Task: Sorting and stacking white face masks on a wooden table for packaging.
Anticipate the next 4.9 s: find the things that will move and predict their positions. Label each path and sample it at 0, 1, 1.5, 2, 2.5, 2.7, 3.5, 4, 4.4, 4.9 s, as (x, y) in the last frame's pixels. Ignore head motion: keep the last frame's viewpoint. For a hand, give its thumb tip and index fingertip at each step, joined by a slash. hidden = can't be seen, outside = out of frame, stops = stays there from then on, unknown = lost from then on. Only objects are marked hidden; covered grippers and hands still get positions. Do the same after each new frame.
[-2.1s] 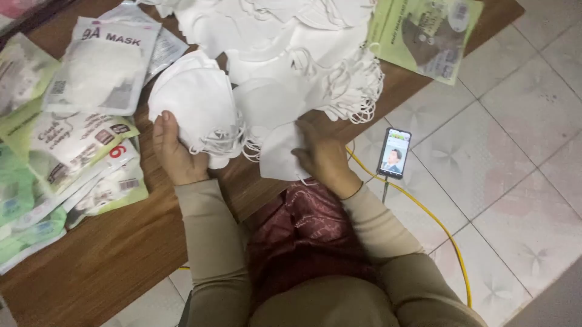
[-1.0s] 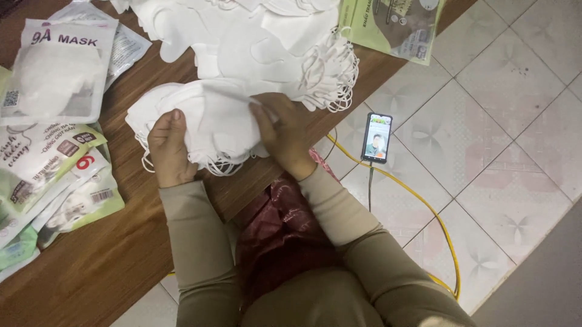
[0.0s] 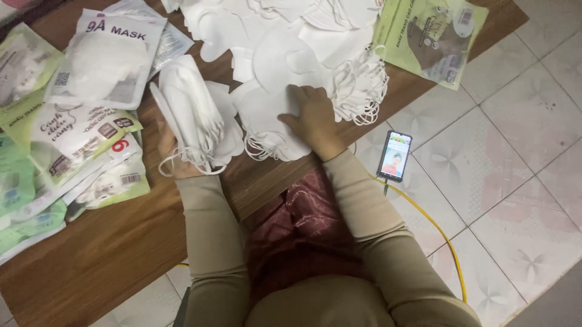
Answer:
stack of white face masks: (189, 109) (208, 106) (197, 102) (227, 110) (190, 123) (190, 123) (190, 123) (190, 123) (190, 123) (199, 124)
stack of white face masks: hidden hidden (278, 114) (311, 94) (283, 111) (280, 115) (272, 118) (288, 116) (269, 121) (135, 151)
left hand: (171, 122)/(151, 100) (182, 113)/(178, 104) (168, 113)/(163, 103) (201, 108)/(197, 97) (253, 106)/(251, 92) (252, 106)/(250, 93) (257, 115)/(258, 107) (234, 108)/(242, 99) (244, 113)/(226, 91) (133, 151)/(114, 118)
right hand: (283, 117)/(291, 88) (291, 101)/(292, 94) (292, 110)/(294, 96) (335, 87)/(343, 72) (319, 101)/(323, 88) (312, 102)/(315, 90) (294, 118)/(303, 100) (350, 96)/(352, 93) (301, 105)/(306, 94) (212, 180)/(198, 143)

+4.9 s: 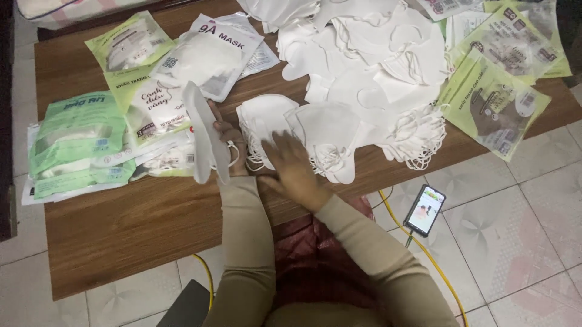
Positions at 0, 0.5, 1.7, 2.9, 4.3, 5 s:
stack of white face masks: (266, 125) (291, 77) (366, 115) stops
stack of white face masks: (206, 134) (204, 137) (300, 134) (281, 134) (281, 133) (297, 132)
left hand: (204, 134)/(198, 103) (201, 131)/(197, 105) (277, 112)/(278, 106) (269, 114)/(273, 101) (271, 113)/(275, 97) (274, 115)/(274, 111)
right hand: (260, 177)/(261, 141) (287, 98)/(314, 80) (360, 101)/(361, 92) (339, 105)/(358, 90) (350, 104)/(359, 94) (321, 115)/(322, 104)

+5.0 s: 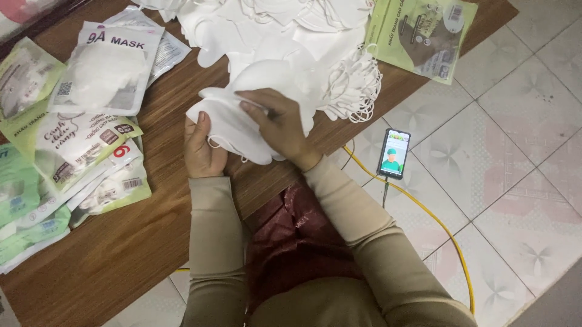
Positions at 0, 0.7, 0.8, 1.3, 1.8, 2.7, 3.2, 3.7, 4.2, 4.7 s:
stack of white face masks: (229, 127) (215, 129) (209, 139) (230, 138) (216, 138) (231, 118) (210, 133) (214, 130) (221, 129) (225, 126)
left hand: (202, 115)/(202, 110) (182, 116)/(187, 104) (184, 117)/(187, 102) (201, 114)/(198, 95) (189, 116)/(192, 103) (196, 115)/(198, 103) (183, 116)/(185, 101) (188, 111)/(192, 98) (188, 117)/(192, 101) (194, 117)/(197, 104)
right hand: (243, 104)/(239, 92) (262, 117)/(259, 99) (276, 96)/(274, 85) (231, 122)/(229, 111) (273, 105)/(287, 74) (256, 119)/(256, 109) (264, 103)/(264, 93) (281, 101)/(284, 90) (275, 102)/(273, 96) (249, 127)/(245, 118)

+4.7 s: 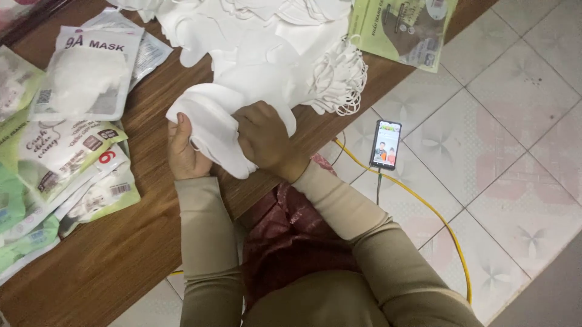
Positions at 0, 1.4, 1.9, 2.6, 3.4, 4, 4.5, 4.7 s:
stack of white face masks: (211, 127) (215, 136) (210, 128) (199, 140) (209, 134) (218, 131) (223, 139) (222, 144)
left hand: (180, 119)/(183, 105) (176, 118)/(186, 101) (168, 118)/(176, 104) (170, 120)/(173, 103) (171, 118)/(179, 101) (177, 120)/(184, 105) (184, 121)/(188, 108) (189, 120)/(193, 105)
right hand: (235, 127)/(230, 118) (258, 106)/(260, 101) (252, 116)/(250, 106) (267, 106)/(269, 102) (270, 97)/(269, 77) (251, 119)/(255, 99) (249, 124)/(245, 107) (239, 133)/(239, 113)

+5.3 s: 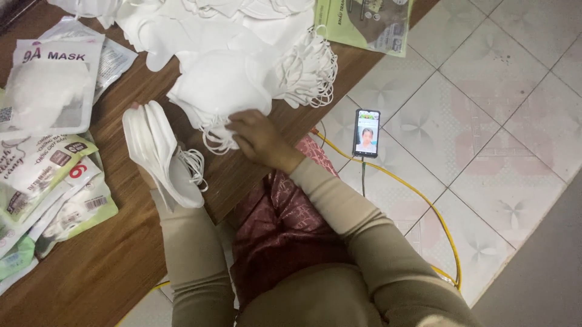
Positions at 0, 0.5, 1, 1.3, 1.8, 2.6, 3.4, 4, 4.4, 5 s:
stack of white face masks: (164, 154) (201, 171) (211, 186) (199, 165) (225, 173) (205, 145) stops
left hand: (164, 123)/(156, 101) (172, 158)/(155, 145) (200, 228)/(189, 174) (224, 186)/(188, 167) (221, 178)/(205, 173) (225, 157)/(189, 130) (192, 143)/(196, 135) stops
right hand: (234, 134)/(228, 126) (234, 149)/(232, 124) (229, 171)/(221, 152) (220, 189)/(217, 151) (228, 151)/(218, 144) (226, 162)/(222, 137) (243, 140)/(243, 106) (246, 141)/(240, 133) (245, 140)/(237, 125) (246, 142)/(238, 129)

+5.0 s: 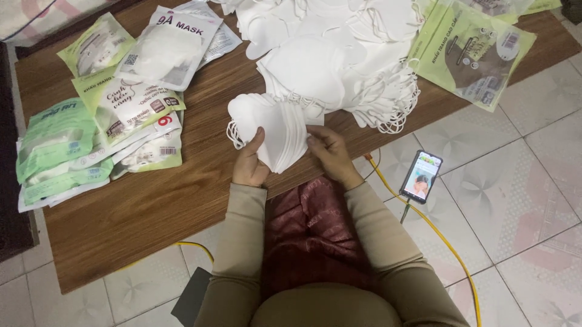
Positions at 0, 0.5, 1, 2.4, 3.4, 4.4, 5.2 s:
stack of white face masks: (270, 131) (271, 132) (271, 132) (273, 133) (273, 132) (275, 131) (254, 124)
light green mask packaging bag: (471, 55) (471, 55) (471, 55) (471, 55) (471, 55) (471, 55) (486, 43)
left hand: (260, 129)/(268, 124) (261, 129)/(269, 126) (263, 129)/(269, 125) (262, 131)/(269, 128) (263, 132)/(269, 128) (281, 140)/(268, 127) (261, 136)/(262, 124)
right hand: (309, 141)/(305, 128) (308, 137)/(304, 128) (305, 141)/(305, 120) (308, 139)/(304, 127) (303, 144)/(305, 126) (313, 149)/(330, 117) (523, 65)/(520, 62)

